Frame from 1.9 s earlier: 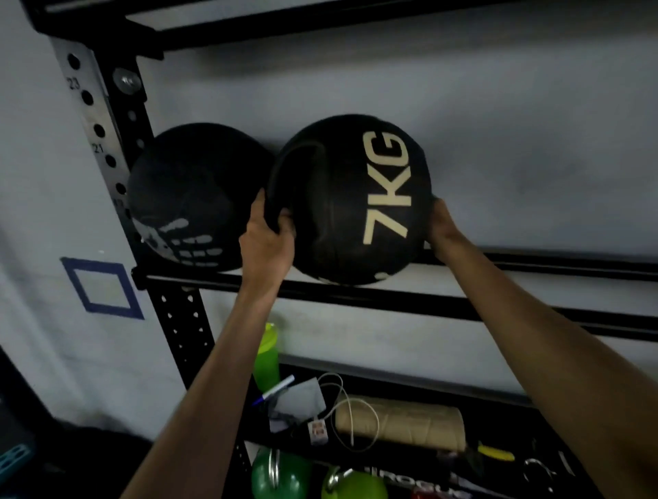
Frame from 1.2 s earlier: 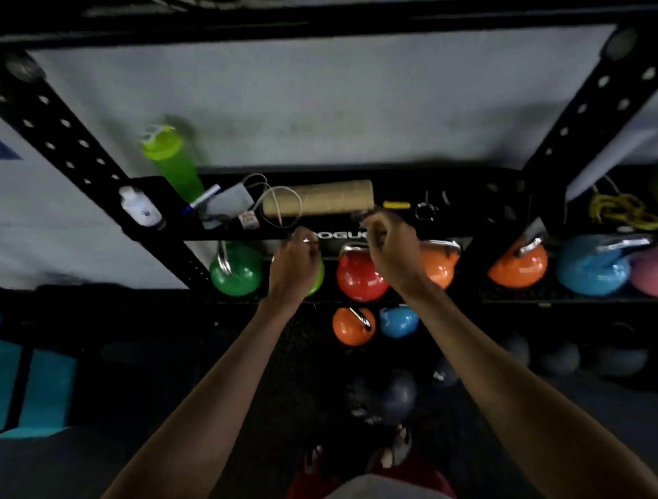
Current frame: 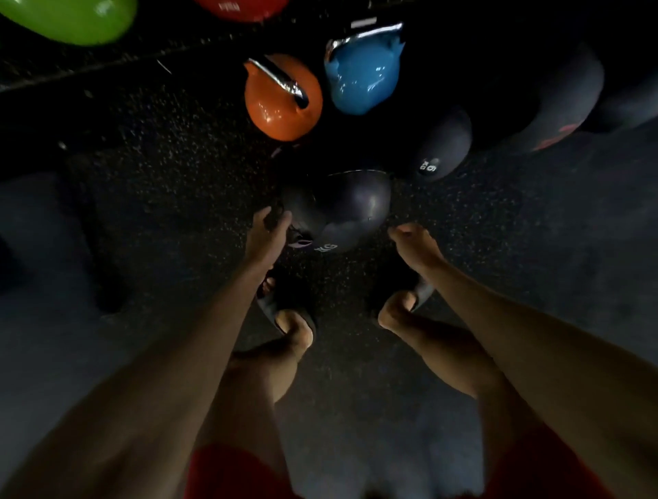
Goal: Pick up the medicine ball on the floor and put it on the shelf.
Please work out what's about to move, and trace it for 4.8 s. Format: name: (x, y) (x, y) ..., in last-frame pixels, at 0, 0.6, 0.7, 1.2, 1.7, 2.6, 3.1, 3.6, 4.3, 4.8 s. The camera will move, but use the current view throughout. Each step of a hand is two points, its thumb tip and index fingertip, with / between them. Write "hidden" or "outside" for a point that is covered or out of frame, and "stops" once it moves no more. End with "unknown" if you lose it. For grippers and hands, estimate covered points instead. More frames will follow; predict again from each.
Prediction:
large black stitched medicine ball: (335, 206) (335, 195) (335, 201) (326, 216) hidden hidden hidden hidden hidden hidden
left hand: (286, 211)/(270, 208) (275, 169)/(285, 183) (275, 174)/(286, 185) (188, 126)/(233, 165) unknown
right hand: (391, 225)/(389, 235) (391, 177)/(374, 187) (396, 180)/(381, 190) (477, 182)/(434, 200) unknown

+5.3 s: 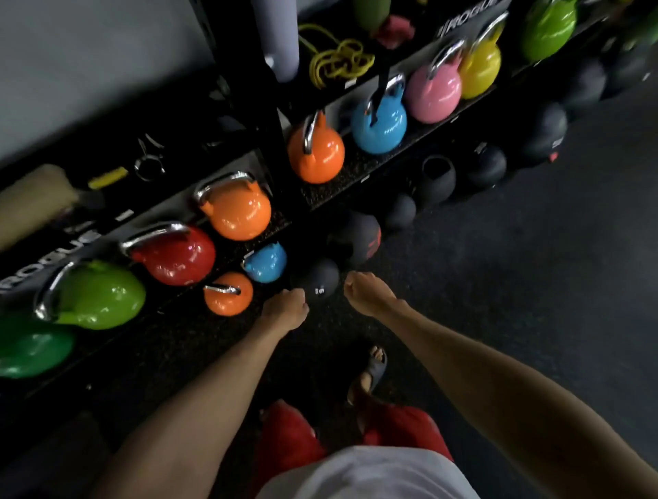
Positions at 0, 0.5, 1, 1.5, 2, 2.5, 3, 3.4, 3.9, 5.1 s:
small black 6KG medicine ball: (318, 278) (318, 278) (318, 278) (315, 280) (325, 283) (353, 245) (388, 96) outside hidden outside
left hand: (303, 301)/(301, 303) (315, 299)/(314, 301) (297, 266)/(287, 278) (298, 267)/(304, 276) (302, 258)/(313, 270) (315, 208)/(330, 224) (308, 27)/(328, 62) unknown
right hand: (348, 283)/(349, 286) (340, 292)/(342, 295) (336, 267)/(337, 279) (332, 267)/(329, 275) (353, 262)/(349, 276) (403, 205)/(390, 225) (506, 21)/(460, 49) outside unknown

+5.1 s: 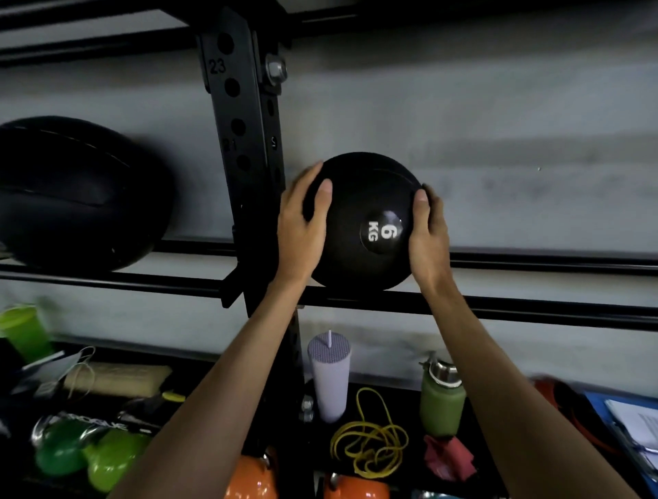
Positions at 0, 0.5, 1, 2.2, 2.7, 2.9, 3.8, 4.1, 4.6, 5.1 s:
left hand: (326, 185)/(321, 167) (318, 233)/(307, 209) outside outside outside outside outside outside unknown
right hand: (421, 194)/(423, 185) (403, 261)/(420, 239) outside outside outside outside outside outside outside outside

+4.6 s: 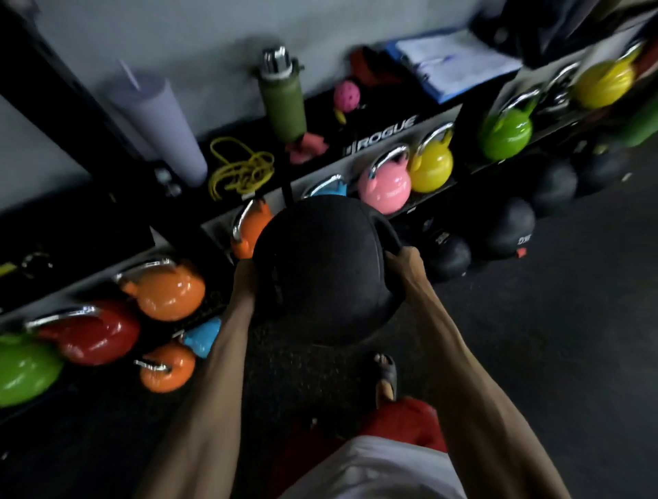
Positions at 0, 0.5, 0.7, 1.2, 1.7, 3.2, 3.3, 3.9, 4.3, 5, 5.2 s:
black handled medicine ball with red handprint: (328, 271) (367, 79) outside outside outside outside outside stops
right hand: (384, 247)/(390, 258) (478, 42)/(477, 77) outside outside outside outside outside (395, 191)/(385, 194) (386, 259)/(382, 261) (346, 270)/(346, 269) (346, 272)/(350, 277)

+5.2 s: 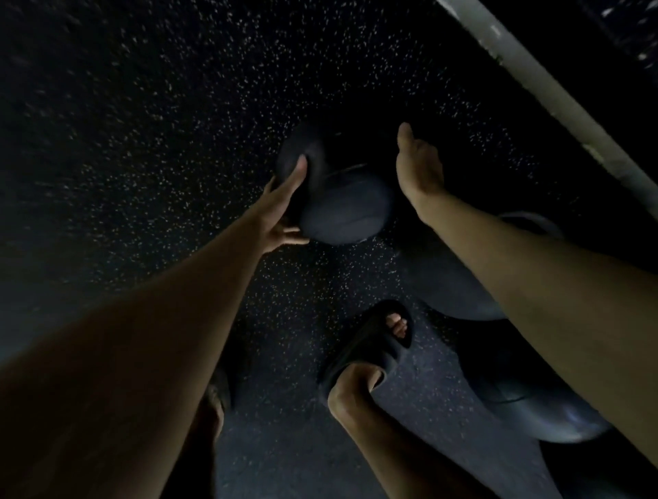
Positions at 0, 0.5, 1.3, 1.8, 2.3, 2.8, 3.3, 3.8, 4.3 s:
small black 3KG medicine ball: (337, 180) (320, 190) hidden hidden hidden hidden hidden hidden hidden
left hand: (310, 160)/(295, 180) (258, 157)/(274, 183) unknown
right hand: (409, 126)/(400, 150) (374, 138)/(379, 154) unknown

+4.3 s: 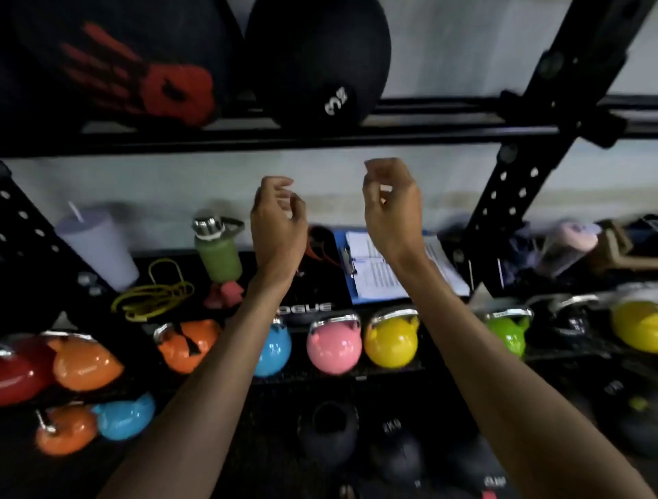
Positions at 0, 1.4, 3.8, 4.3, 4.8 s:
black 5KG medicine ball with handles: (328, 433) (333, 427) outside (335, 467) (376, 414)
left hand: (294, 197)/(289, 186) (332, 413)/(330, 396) outside (293, 460)/(297, 457) (319, 393)/(322, 390)
right hand: (372, 180)/(366, 170) (357, 433)/(357, 427) unknown

